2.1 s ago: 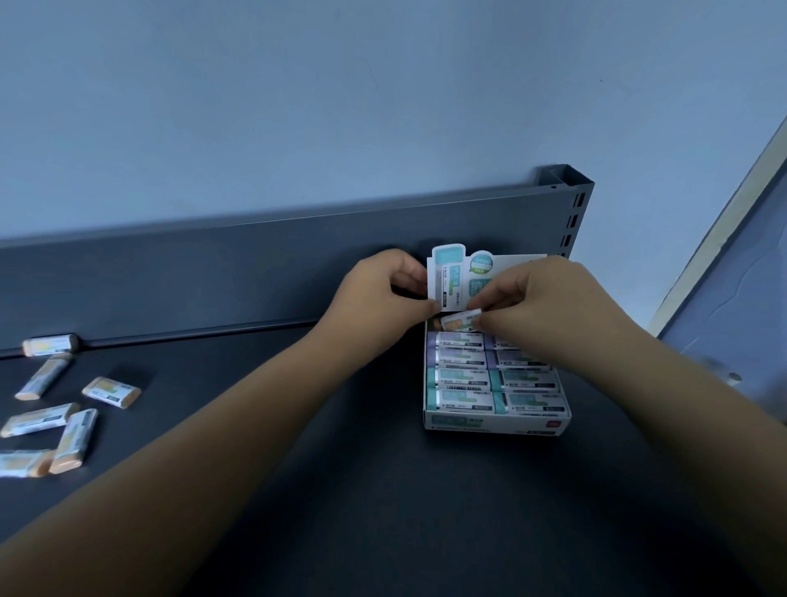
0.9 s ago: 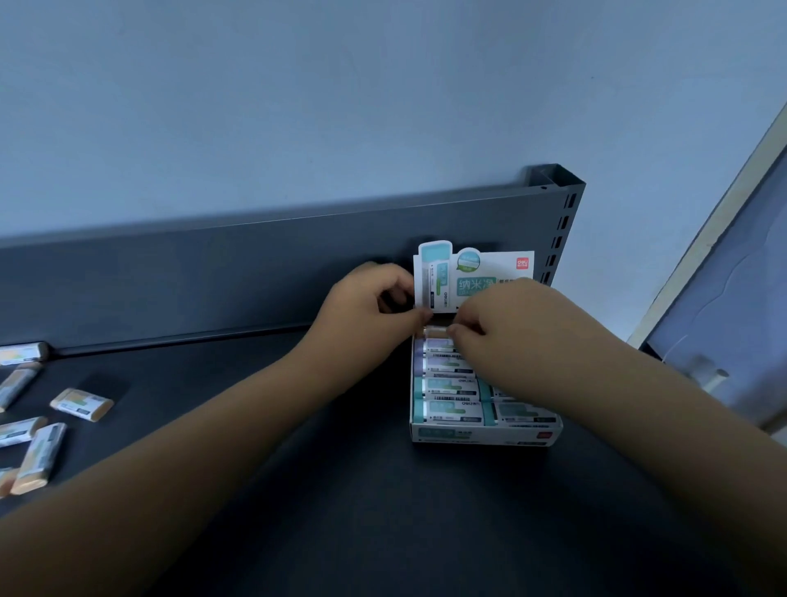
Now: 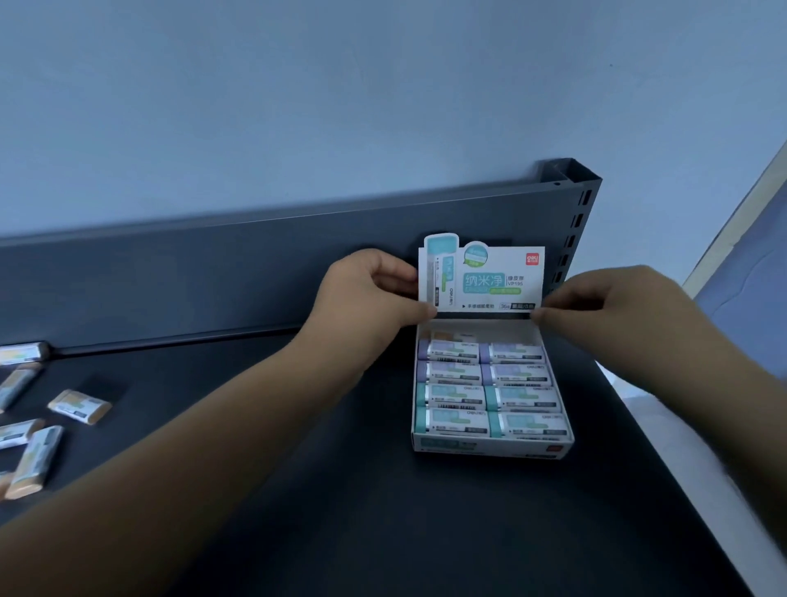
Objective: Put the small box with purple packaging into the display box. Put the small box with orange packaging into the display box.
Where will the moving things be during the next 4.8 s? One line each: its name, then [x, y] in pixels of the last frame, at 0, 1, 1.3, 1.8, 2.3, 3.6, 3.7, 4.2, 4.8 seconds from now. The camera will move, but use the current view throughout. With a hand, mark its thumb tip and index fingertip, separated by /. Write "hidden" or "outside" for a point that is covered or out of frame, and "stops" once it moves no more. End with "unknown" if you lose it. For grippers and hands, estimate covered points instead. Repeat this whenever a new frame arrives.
small orange and white box: hidden hidden outside outside outside outside outside outside [203, 503]
left hand: [429, 315]/[415, 284] [426, 308]/[406, 281] [291, 389]/[273, 363] [17, 560]/[84, 480] outside outside outside outside outside
right hand: [533, 308]/[538, 320] [553, 320]/[569, 280] [276, 404]/[319, 328] outside/[49, 432] outside outside outside outside [148, 586]/[112, 560]

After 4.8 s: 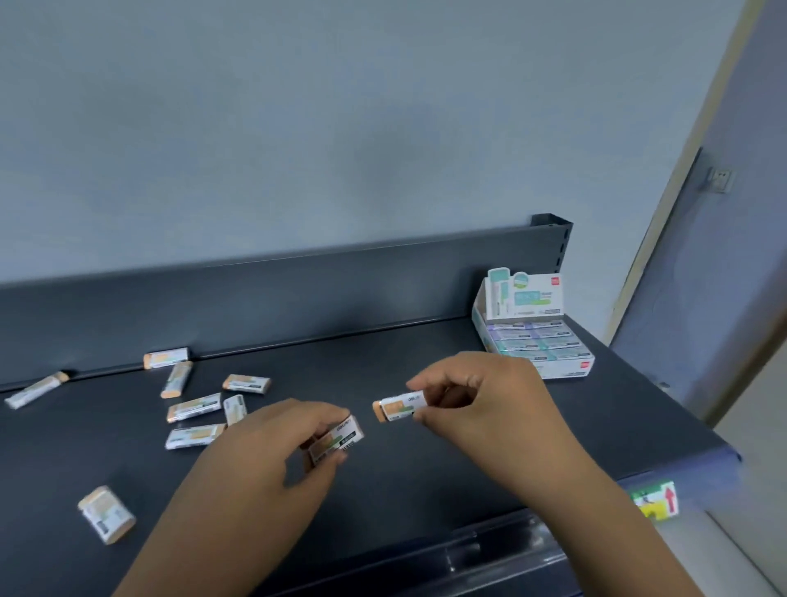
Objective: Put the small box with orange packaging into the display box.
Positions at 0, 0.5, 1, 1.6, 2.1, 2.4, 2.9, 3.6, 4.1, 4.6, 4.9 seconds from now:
small orange and white box: [334, 439] [415, 402] [485, 323] [491, 293] [489, 281] [485, 285] [467, 372] [467, 372] [467, 372] [470, 364] [471, 345]
small orange and white box: [400, 406] [474, 366] [563, 315] [553, 296] [554, 283] [547, 295] [506, 311] [498, 317] stops
left hand: [339, 465]/[356, 424] [422, 416]/[437, 390] [485, 340]/[486, 325] [492, 302]/[488, 297] [492, 293]/[482, 287] [488, 299]/[470, 280] [487, 302]/[477, 289] [486, 299]/[475, 286] [478, 338]/[456, 334] [478, 368]/[477, 360] [478, 349]/[476, 341]
right hand: [420, 416]/[411, 395] [490, 376]/[493, 357] [575, 318]/[581, 311] [571, 294]/[566, 291] [569, 278]/[566, 274] [561, 291]/[559, 279] [516, 306]/[522, 297] [517, 298]/[520, 317] [514, 299]/[520, 318] [516, 306]/[515, 317] [518, 300]/[520, 309]

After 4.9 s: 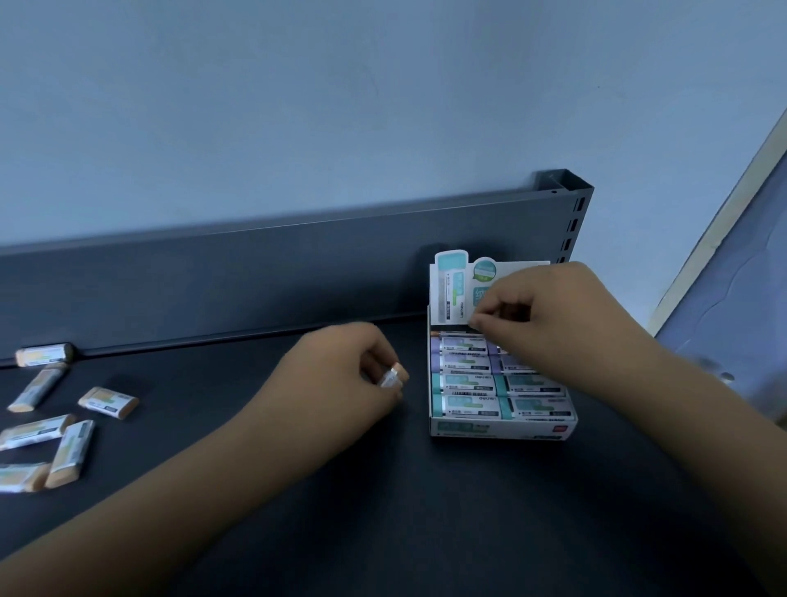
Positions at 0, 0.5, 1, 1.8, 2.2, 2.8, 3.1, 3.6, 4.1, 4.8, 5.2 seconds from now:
white and teal display box: [496, 357] [496, 357] [496, 357] [492, 350] [495, 353] [496, 353] [498, 353] [495, 355] [496, 354] [496, 351] [501, 335]
small orange and white box: [392, 378] [462, 315] [537, 305] [542, 307] [546, 286] [499, 325] hidden hidden hidden hidden hidden
left hand: [400, 385]/[397, 374] [460, 327]/[454, 302] [454, 337]/[441, 322] [443, 308]/[429, 274] [442, 304]/[445, 288] [438, 297]/[438, 287] [440, 297]/[439, 289] [441, 297]/[439, 292] [441, 297]/[438, 293] [449, 302]/[442, 287] [373, 348]/[366, 315]
right hand: [474, 314]/[476, 327] [471, 335]/[454, 293] [551, 308]/[548, 282] [558, 303]/[554, 279] [560, 273]/[544, 254] [499, 322]/[489, 320] [493, 323]/[482, 329] [509, 316]/[536, 337] [507, 322]/[528, 346] [526, 321]/[487, 328] [394, 333]/[385, 304]

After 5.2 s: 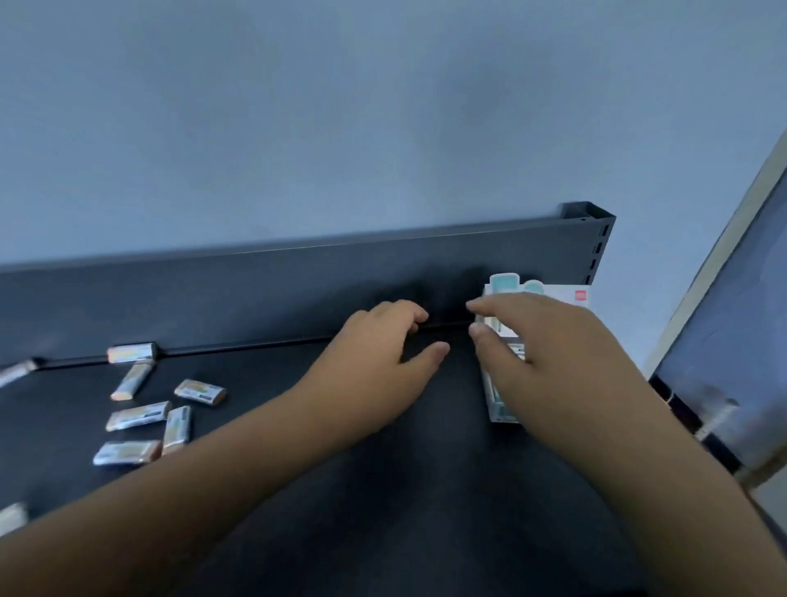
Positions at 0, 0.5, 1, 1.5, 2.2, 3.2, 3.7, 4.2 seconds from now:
small orange and white box: [11, 518] [11, 518] [13, 529] [15, 539] outside [267, 425] [433, 393] [499, 328]
small orange and white box: [127, 453] [127, 453] [129, 451] [132, 450] [93, 447] [346, 405] [486, 355] [599, 322]
left hand: [445, 342]/[431, 317] [253, 457]/[258, 414] [137, 418]/[143, 394] outside/[53, 499] outside [253, 440]/[275, 413] [438, 397]/[450, 382] [505, 340]/[509, 330]
right hand: [477, 323]/[460, 303] [259, 423]/[281, 359] [193, 435]/[205, 384] [108, 472]/[81, 434] [55, 448]/[41, 412] [332, 434]/[352, 405] [480, 373]/[504, 358] [598, 320]/[612, 317]

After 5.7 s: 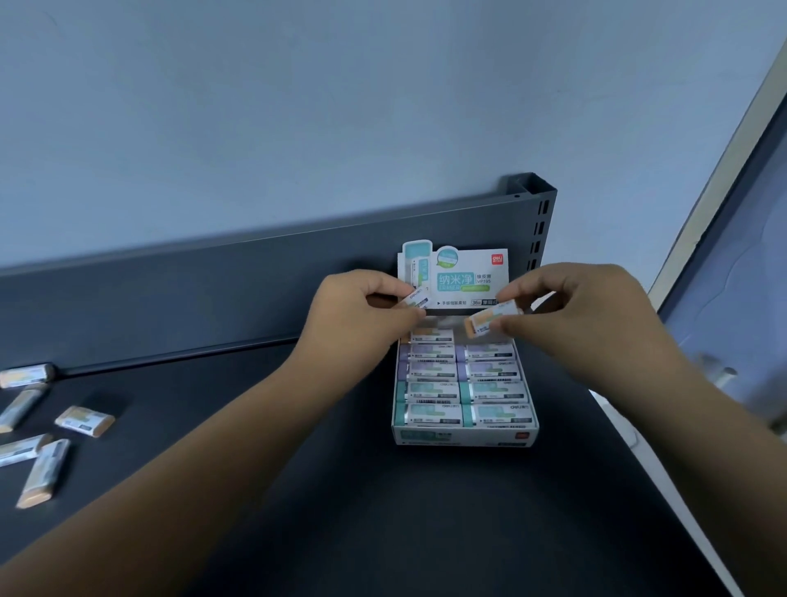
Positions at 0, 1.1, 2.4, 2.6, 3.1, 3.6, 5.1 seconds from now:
white and teal display box: [460, 353] [461, 354] [462, 356] [460, 354] [460, 353] [460, 352] [477, 338]
small orange and white box: [413, 299] [413, 302] [485, 310] [482, 321] [481, 332] [474, 335] hidden
small orange and white box: [493, 318] [473, 338] [483, 339] hidden hidden hidden hidden
left hand: [418, 311]/[415, 295] [419, 304]/[420, 288] [409, 316]/[414, 294] [407, 315]/[402, 297] [415, 294]/[407, 295] [410, 292]/[407, 302] [343, 346]/[323, 332]
right hand: [493, 321]/[502, 303] [480, 317]/[486, 335] [512, 303]/[508, 290] [506, 315]/[499, 302] [507, 319]/[494, 319] [473, 335]/[491, 344] [350, 327]/[374, 300]

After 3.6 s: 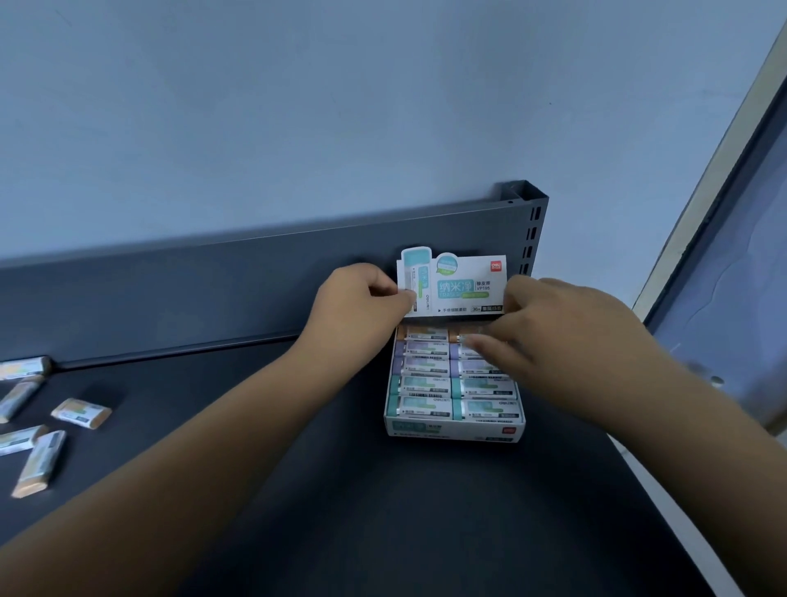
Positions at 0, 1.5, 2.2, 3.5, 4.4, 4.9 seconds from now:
white and teal display box: [454, 352] [475, 340] stops
small orange and white box: [23, 367] [23, 367] [23, 367] [14, 368] outside [94, 416]
left hand: [406, 292]/[403, 301] [340, 342]/[321, 328] [70, 464]/[99, 414] outside outside outside
right hand: [466, 332]/[483, 343] [349, 322]/[371, 297] [19, 494]/[96, 398] outside outside [31, 439]/[25, 436]

